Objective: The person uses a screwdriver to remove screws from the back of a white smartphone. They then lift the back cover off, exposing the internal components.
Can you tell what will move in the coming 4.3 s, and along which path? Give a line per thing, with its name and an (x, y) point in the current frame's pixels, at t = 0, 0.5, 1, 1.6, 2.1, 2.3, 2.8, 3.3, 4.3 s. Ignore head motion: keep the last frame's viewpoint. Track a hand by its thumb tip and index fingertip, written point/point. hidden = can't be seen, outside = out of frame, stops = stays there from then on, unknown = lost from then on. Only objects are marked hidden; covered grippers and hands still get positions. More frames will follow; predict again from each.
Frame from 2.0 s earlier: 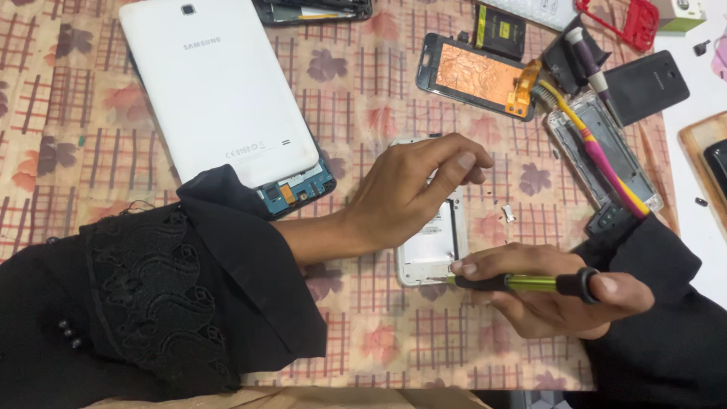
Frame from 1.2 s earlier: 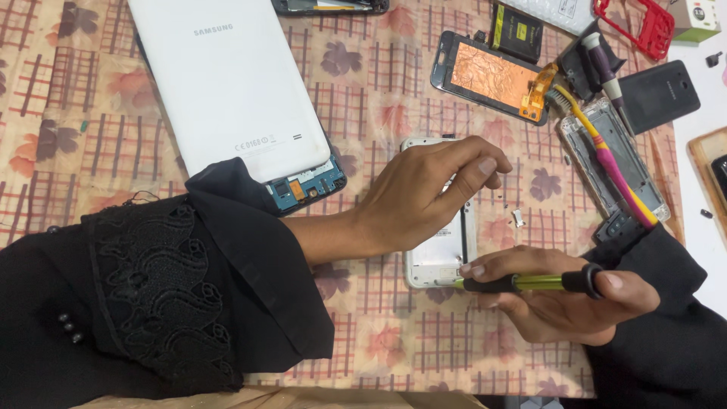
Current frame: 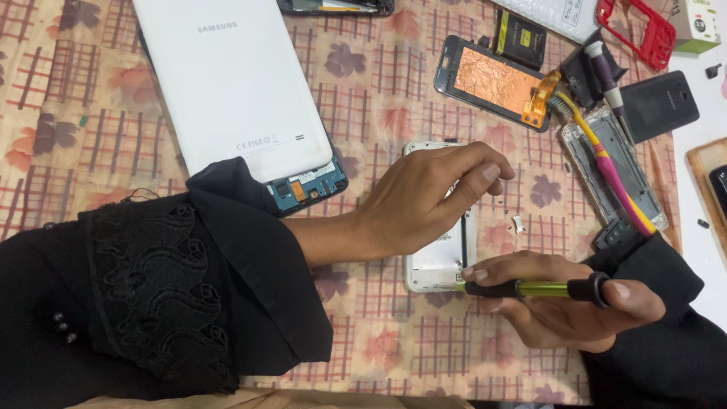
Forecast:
green and black screwdriver: (536, 289) (518, 322) (510, 300) (513, 296) (506, 265) (512, 311) (519, 285) (522, 293) (499, 337)
left hand: (494, 173)/(502, 176) (494, 174)/(501, 178) (493, 171)/(503, 174) (487, 166)/(497, 171) (491, 164)/(501, 175) (486, 155)/(498, 165) stops
right hand: (601, 282)/(496, 279) (522, 334)/(499, 281) (482, 309)/(473, 272) (475, 311)/(552, 303) (478, 284)/(547, 243) (482, 307)/(523, 284) (495, 313)/(483, 283) (486, 328)/(494, 272) (560, 374)/(478, 305)

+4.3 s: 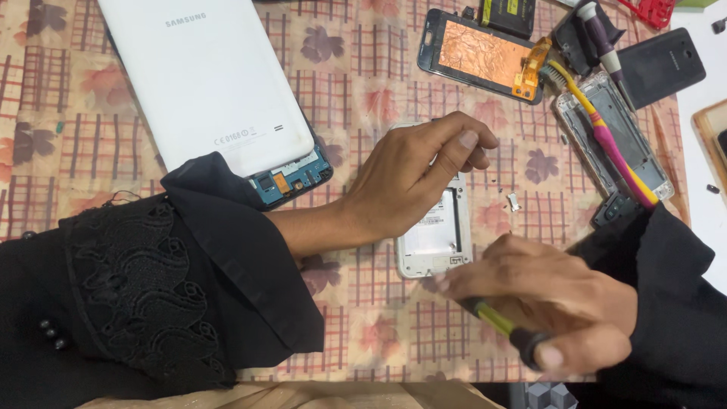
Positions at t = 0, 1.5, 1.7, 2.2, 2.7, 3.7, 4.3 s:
green and black screwdriver: (491, 316) (551, 149) (548, 148) (618, 197) (624, 210) (640, 227) (649, 227)
left hand: (472, 136)/(487, 147) (471, 136)/(488, 147) (470, 134)/(490, 148) (492, 182)/(482, 169) (481, 195)/(484, 191) (502, 188)/(502, 193) (484, 203)/(492, 207)
right hand: (551, 348)/(470, 286) (521, 172)/(593, 123) (522, 172)/(591, 124) (537, 195)/outside (542, 208)/outside (551, 233)/(595, 184) (569, 219)/(643, 181)

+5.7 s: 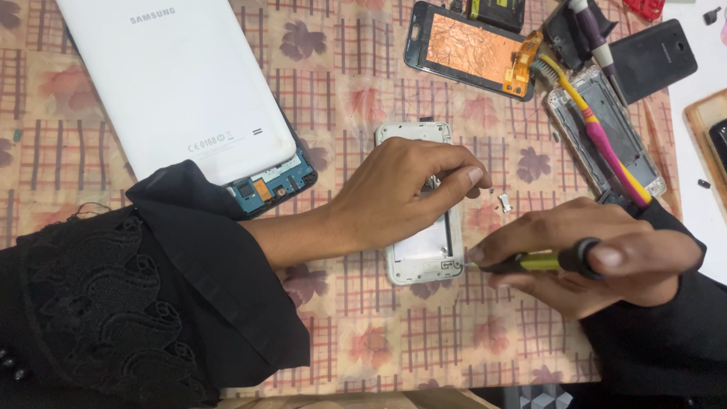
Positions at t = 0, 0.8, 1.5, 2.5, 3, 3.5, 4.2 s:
green and black screwdriver: (534, 261) (523, 255) (519, 277) (515, 263) (502, 268) (504, 274) (514, 289)
left hand: (474, 173)/(475, 186) (477, 170)/(481, 183) (473, 162)/(478, 178) (467, 154)/(474, 175) (464, 154)/(473, 174) stops
right hand: (503, 282)/(565, 232) (495, 275)/(560, 221) (503, 281)/(483, 259) (512, 288)/(563, 262) (507, 282)/(533, 269) (512, 281)/(530, 283) (544, 311)/(553, 295)

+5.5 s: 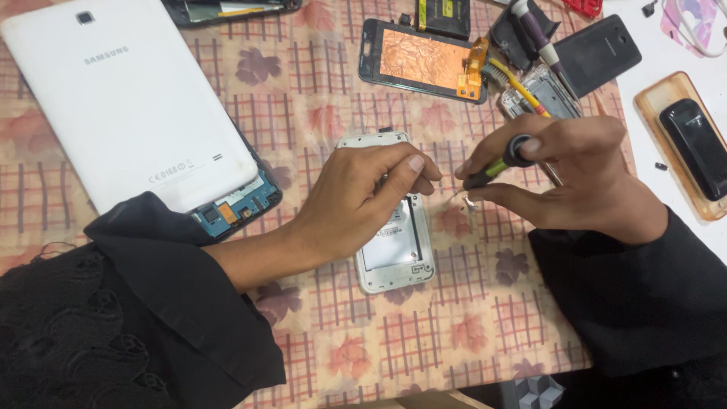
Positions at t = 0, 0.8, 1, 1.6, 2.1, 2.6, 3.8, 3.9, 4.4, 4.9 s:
green and black screwdriver: (494, 168) (572, 181) (568, 187) (544, 201) (536, 187) (490, 283) (418, 302) (417, 299) (417, 307) (413, 310)
left hand: (417, 157)/(430, 177) (428, 214)/(432, 211) (431, 217)/(435, 211) (430, 214)/(435, 210) (433, 209)/(444, 197) (411, 156)/(420, 114) (409, 156)/(419, 116) (407, 158)/(417, 118) (406, 155)/(418, 118) (411, 158)/(422, 122)
right hand: (480, 193)/(532, 138) (513, 214)/(608, 151) (519, 216)/(650, 170) (477, 214)/(571, 132) (503, 203)/(602, 162) (498, 304)/(486, 273) (453, 316)/(390, 291) (446, 302)/(383, 270) (455, 339)/(385, 289) (445, 339)/(385, 298)

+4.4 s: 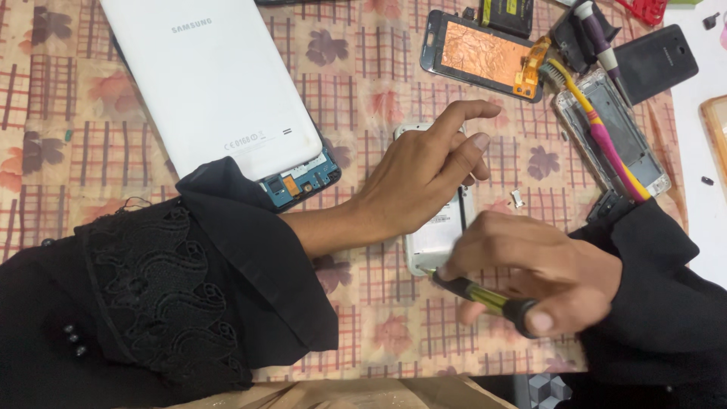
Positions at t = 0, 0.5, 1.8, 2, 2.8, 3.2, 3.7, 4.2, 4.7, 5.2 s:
green and black screwdriver: (483, 297) (487, 298) (467, 282) (468, 295) (486, 303) (485, 290) (474, 306) (481, 292) (466, 299) (490, 291)
right hand: (527, 332)/(444, 275) (522, 331)/(456, 283) (505, 299)/(447, 269) (517, 326)/(448, 284) (543, 334)/(454, 286) (535, 301)/(449, 274) (526, 343)/(433, 286) (512, 325)/(436, 276) (509, 338)/(438, 276) (544, 300)/(493, 287)

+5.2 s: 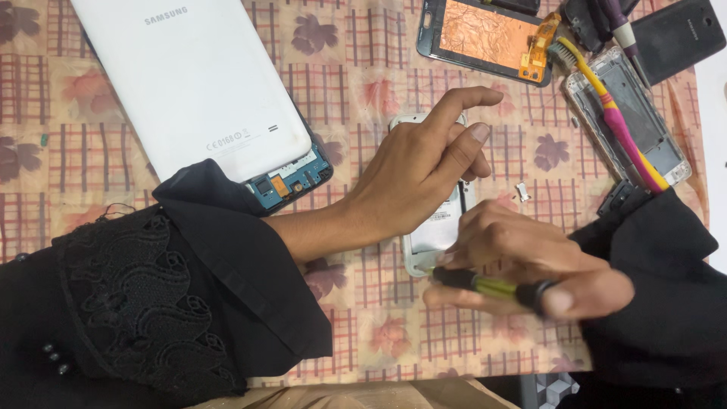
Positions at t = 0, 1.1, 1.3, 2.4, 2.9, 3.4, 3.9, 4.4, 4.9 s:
green and black screwdriver: (491, 286) (655, 100) (572, 129) (559, 145) (593, 134) (586, 142) (599, 155) (594, 160) (597, 174)
white opened smartphone: (434, 195) (434, 195) (446, 211) (444, 235) stops
left hand: (479, 133)/(496, 94) (461, 169)/(469, 107) (466, 187)/(477, 114) (475, 204)/(493, 188) (482, 217)/(486, 208) (484, 215)/(485, 208) (487, 212)/(487, 204) (494, 210)/(482, 202) (479, 209)/(495, 116)
right hand: (545, 295)/(493, 282) (583, 150)/outside (567, 171)/(615, 67) (552, 182)/(619, 88) (552, 174)/(672, 80) (550, 179)/(662, 80) (558, 194)/(681, 104) (551, 195)/(666, 113) (558, 196)/(666, 139)

